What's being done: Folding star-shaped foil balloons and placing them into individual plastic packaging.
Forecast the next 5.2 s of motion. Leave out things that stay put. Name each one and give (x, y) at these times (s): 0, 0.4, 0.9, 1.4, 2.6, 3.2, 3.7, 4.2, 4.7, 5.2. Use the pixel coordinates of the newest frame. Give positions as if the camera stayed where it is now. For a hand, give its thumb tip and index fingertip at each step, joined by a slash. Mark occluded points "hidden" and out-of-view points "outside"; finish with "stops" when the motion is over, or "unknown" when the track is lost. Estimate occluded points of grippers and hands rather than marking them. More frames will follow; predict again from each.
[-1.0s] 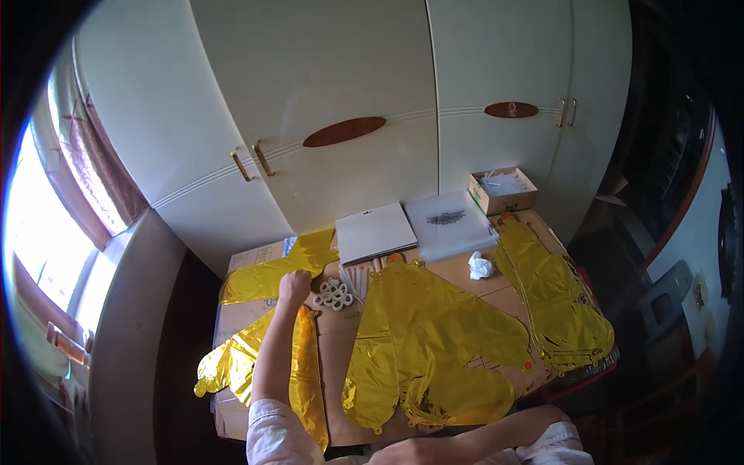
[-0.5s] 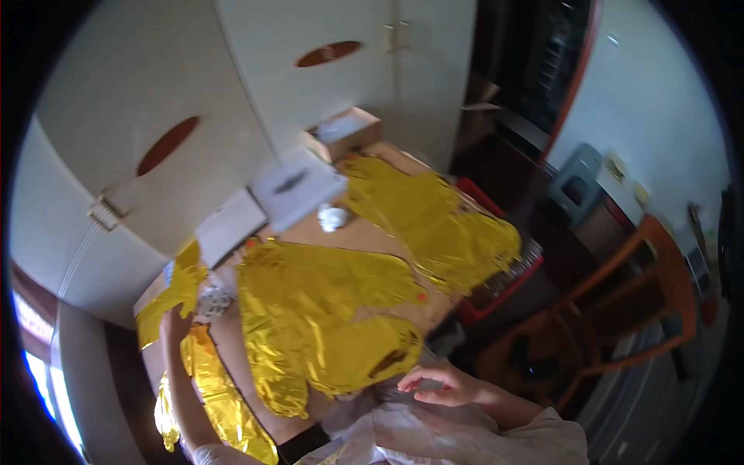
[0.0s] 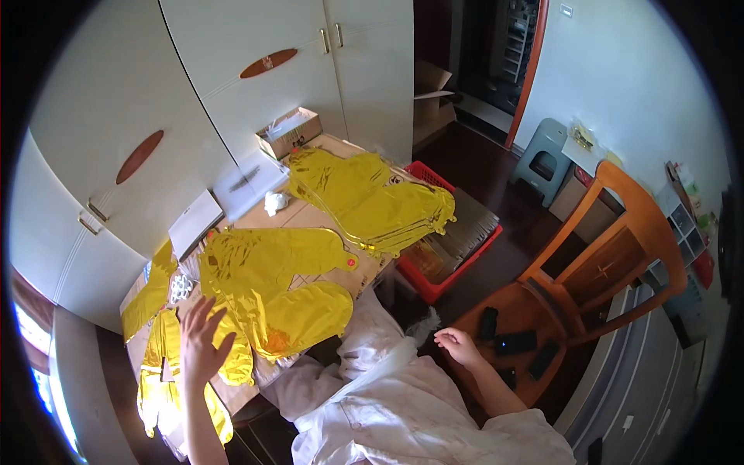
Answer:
clear plastic bag of gold foil balloons labeled L: hidden (380, 162) (380, 162) (380, 162) (331, 63) (251, 325) (252, 314) (238, 296) (257, 311) (261, 325)
left hand: (230, 335)/(221, 311) (298, 309)/(291, 278) (368, 268)/(367, 232) (364, 281)/(369, 269) (373, 257)/(370, 229) (239, 351)/(248, 326) (232, 334)/(239, 322) (199, 322)/(211, 310) (210, 323)/(219, 311) (217, 352)/(224, 329)
right hand: (439, 337)/(434, 334) (468, 261)/(463, 261) (432, 166)/(430, 169) (399, 171)/(399, 169) (355, 31)/(347, 37) (345, 306)/(331, 304) (273, 282)/(272, 289) (265, 235)/(270, 243) (290, 253)/(279, 270) (305, 318)/(293, 314)

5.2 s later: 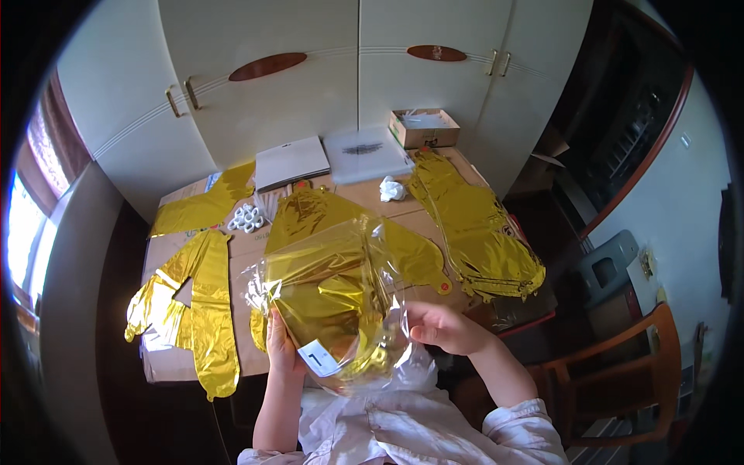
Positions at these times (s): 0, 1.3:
clear plastic bag of gold foil balloons labeled L: (335, 307) (305, 259)
left hand: (269, 309)/(287, 289) (235, 257)/(252, 237)
right hand: (410, 332)/(386, 317) (336, 305)/(324, 297)

